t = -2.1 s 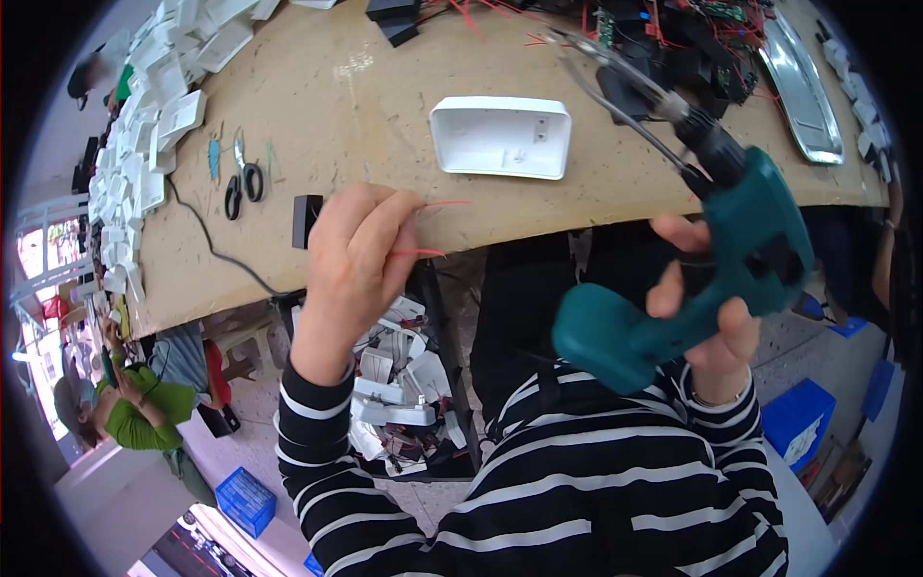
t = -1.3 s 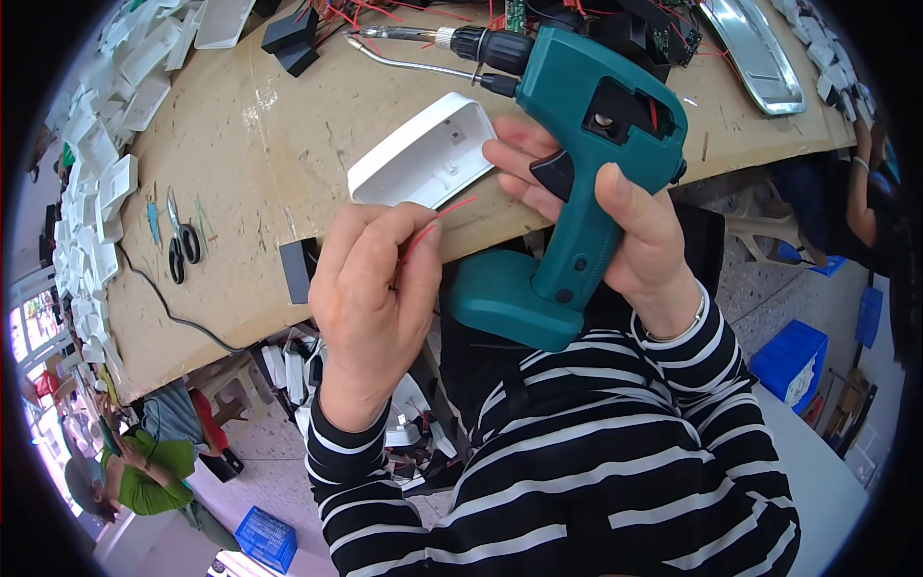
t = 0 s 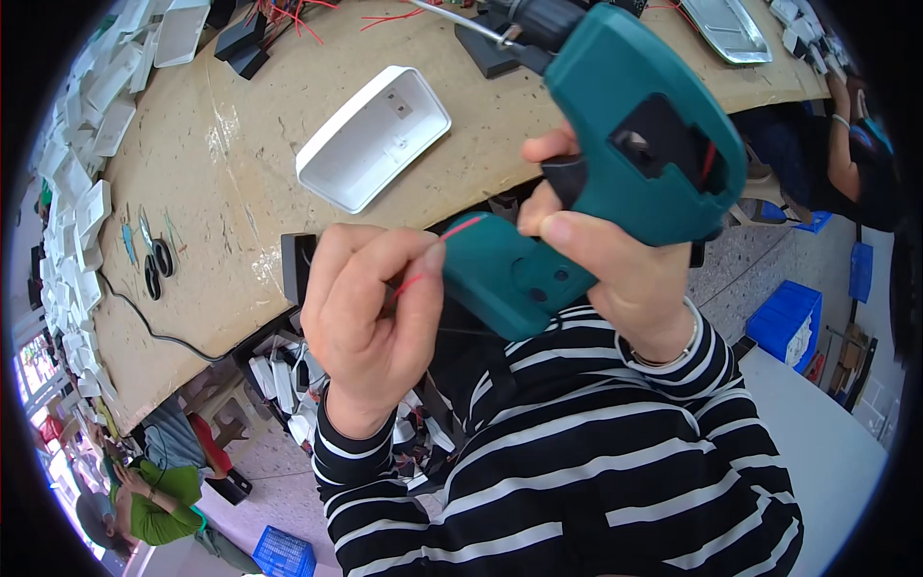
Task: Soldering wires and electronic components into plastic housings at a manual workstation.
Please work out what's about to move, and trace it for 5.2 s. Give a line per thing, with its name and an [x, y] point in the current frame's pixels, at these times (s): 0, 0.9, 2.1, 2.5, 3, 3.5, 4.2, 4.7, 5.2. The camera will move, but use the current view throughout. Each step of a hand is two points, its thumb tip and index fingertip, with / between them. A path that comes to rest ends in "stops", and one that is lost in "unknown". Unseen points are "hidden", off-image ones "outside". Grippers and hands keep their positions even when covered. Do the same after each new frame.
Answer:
teal cordless soldering gun: [635, 144] [646, 242] [615, 206] [615, 204] [616, 206] [622, 210] [613, 201] [621, 202] [622, 206]
white plastic housing: [374, 140] [381, 124] stops
left hand: [436, 256]/[426, 240] [373, 153]/[371, 142] [369, 145]/[364, 134] stops
right hand: [545, 232]/[549, 118] [604, 321]/[607, 229] [585, 290]/[580, 200] [584, 293]/[581, 210] [585, 298]/[585, 215] [591, 305]/[587, 234] [578, 295]/[580, 232] [585, 298]/[587, 235] [586, 306]/[586, 232]

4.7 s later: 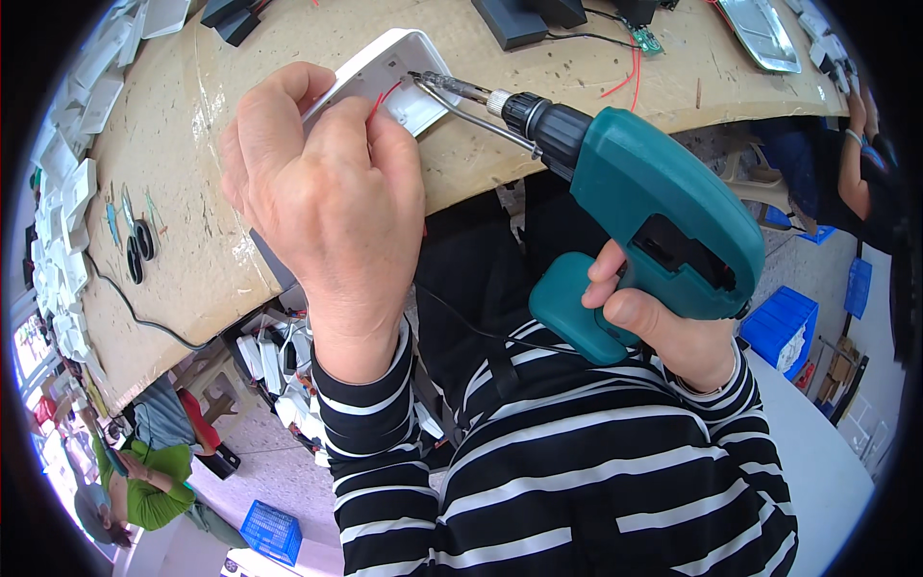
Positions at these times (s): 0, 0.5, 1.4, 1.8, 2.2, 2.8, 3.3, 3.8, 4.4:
teal cordless soldering gun: [649, 205] [649, 209] [709, 208] [647, 126] [598, 141] [615, 130] [736, 203] [690, 274] [652, 228]
black module with circuit board and red wires: [271, 260] [273, 259] [266, 246] [263, 239] [275, 248] [278, 249] [275, 254] stops
left hand: [369, 115]/[356, 102] [369, 115]/[357, 102] [400, 169]/[395, 126] [441, 205]/[439, 167] [461, 235]/[471, 199] [456, 246]/[454, 222] [385, 149]/[378, 134] [372, 106]/[369, 96] [368, 105]/[364, 95]
right hand: [600, 308]/[607, 236] [601, 316]/[606, 232] [658, 313]/[636, 177] [550, 228]/[562, 96] [520, 226]/[512, 188] [533, 221]/[526, 131] [637, 289]/[662, 156] [632, 324]/[644, 250] [598, 299]/[606, 225]

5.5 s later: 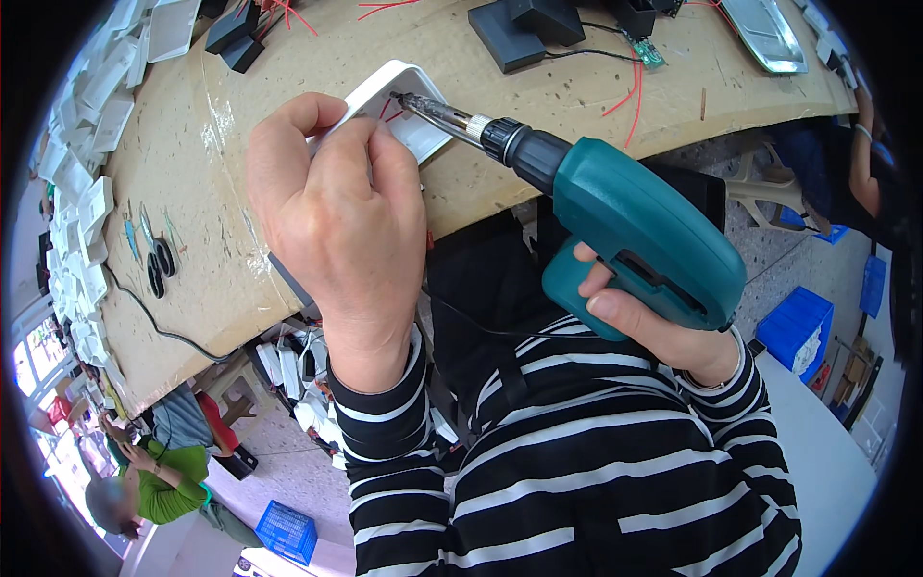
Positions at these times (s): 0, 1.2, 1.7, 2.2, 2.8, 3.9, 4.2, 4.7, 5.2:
teal cordless soldering gun: [632, 226] [634, 233] [651, 253] [712, 251] [759, 237] [725, 206] [722, 178] [720, 157] [738, 183]
white plastic housing: [381, 113] [379, 113] [380, 115] [376, 131] [217, 400] hidden hidden hidden hidden
black module with circuit board and red wires: [288, 280] [288, 283] [289, 282] [272, 379] [268, 446] hidden hidden hidden hidden
white plastic housing: hidden hidden hidden hidden hidden [180, 25] [180, 25] [190, 87] [320, 146]
left hand: [371, 134]/[366, 125] [371, 135]/[368, 127] [369, 134]/[368, 126] [376, 137]/[327, 90] [223, 415]/[200, 370] [261, 453]/[249, 449] [145, 117]/[130, 101] [170, 102]/[178, 74] [304, 158]/[300, 113]
right hand: [589, 307]/[598, 229] [586, 308]/[601, 228] [591, 324]/[606, 249] [654, 333]/[657, 220] [715, 294]/[708, 187] [697, 275]/[670, 164] [691, 256]/[669, 136] [690, 229]/[665, 118] [703, 258]/[684, 138]

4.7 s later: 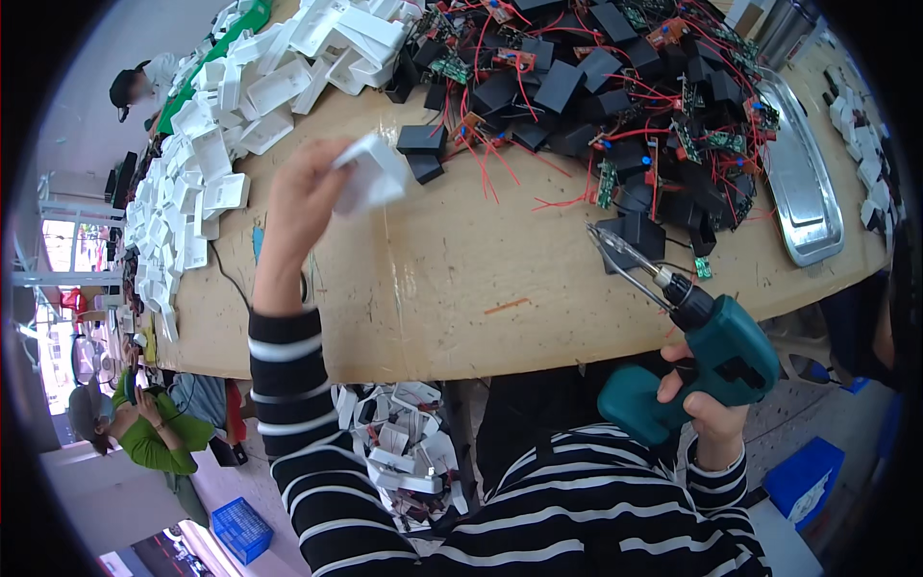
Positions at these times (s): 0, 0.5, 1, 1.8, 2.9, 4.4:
teal cordless soldering gun: [724, 351] [731, 369] [733, 370] [731, 381] [721, 387] [610, 299]
white plastic housing: [369, 173] [477, 289] [472, 291] [472, 291] [472, 291] [482, 288]
black module with circuit board and red wires: [421, 140] [421, 140] [411, 163] [320, 318] [338, 333] [376, 365]
left hand: [343, 171]/[356, 150] [458, 286]/[461, 250] [422, 168]/[414, 105] [335, 322]/[330, 283] [364, 310]/[357, 304] [475, 326]/[473, 316]
right hand: [688, 398]/[698, 315] [692, 417]/[706, 332] [691, 414]/[709, 332] [687, 426]/[703, 342] [678, 432]/[690, 348] [584, 339]/[565, 267]

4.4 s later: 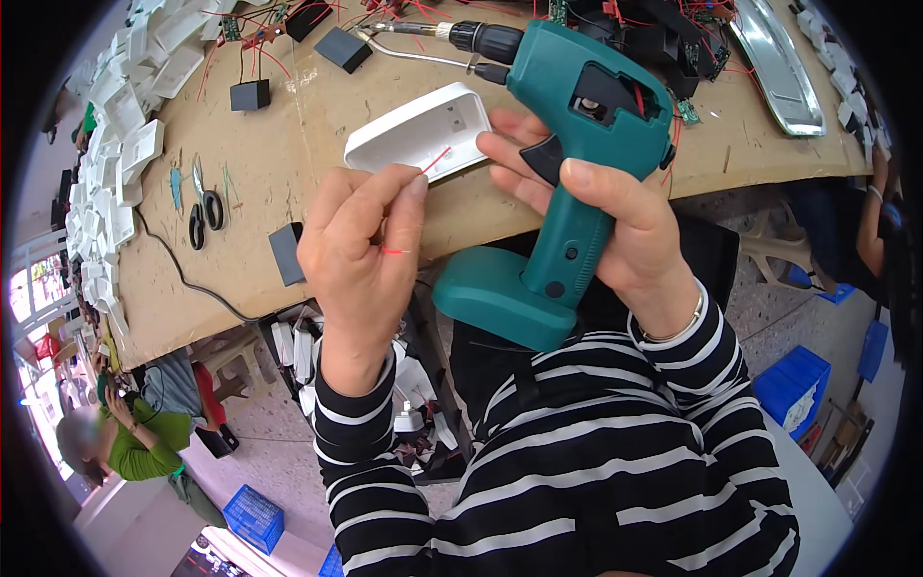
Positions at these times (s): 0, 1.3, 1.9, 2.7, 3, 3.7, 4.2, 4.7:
teal cordless soldering gun: [588, 123] [689, 329] [722, 247] [706, 225] [700, 218] [679, 307] [659, 291] [658, 277]
black module with circuit board and red wires: [290, 252] [408, 298] [364, 274] [306, 242] [308, 240] stops
left hand: [416, 188]/[411, 172] [567, 368]/[556, 364] [495, 383]/[497, 373] [443, 185]/[436, 175] [447, 187]/[440, 178] [420, 168]/[418, 157] [422, 158]/[418, 147] [425, 156]/[419, 147]
right hand: [564, 168]/[523, 99] [619, 329]/[635, 296] [628, 308]/[653, 204] unknown

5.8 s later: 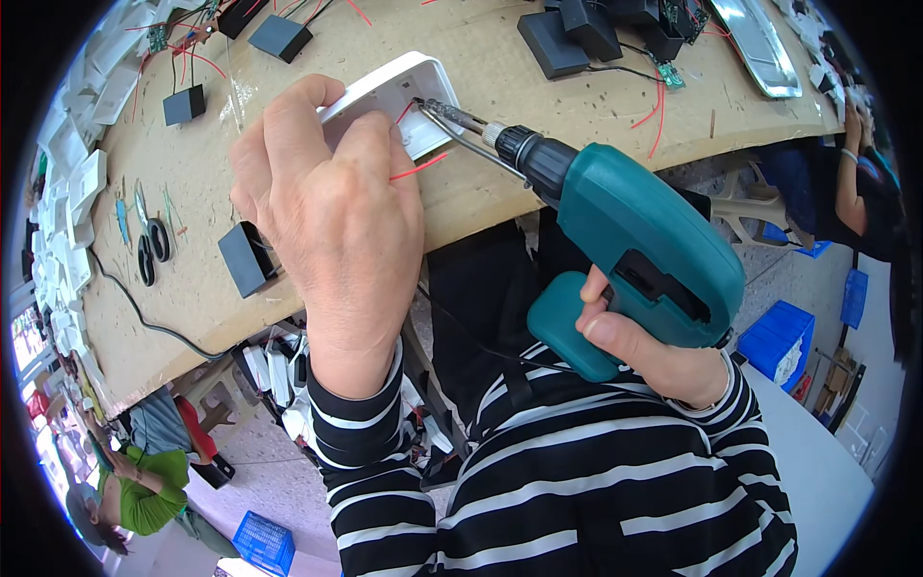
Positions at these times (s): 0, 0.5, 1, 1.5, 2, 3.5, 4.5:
teal cordless soldering gun: [637, 238] [632, 242] [635, 249] [631, 249] [652, 269] [701, 297] [638, 270]
white plastic housing: [391, 107] [390, 107] [391, 105] [390, 105] [392, 105] [376, 119] [390, 99]
left hand: [381, 137]/[375, 118] [380, 136]/[375, 118] [385, 141]/[378, 132] [384, 135]/[374, 119] [382, 145]/[374, 135] [407, 183]/[417, 161] [383, 115]/[385, 111]
right hand: [589, 329]/[587, 264] [573, 340]/[586, 264] [573, 348]/[590, 267] [572, 345]/[590, 257] [593, 363]/[607, 252] [639, 377]/[637, 269] [575, 343]/[596, 268]

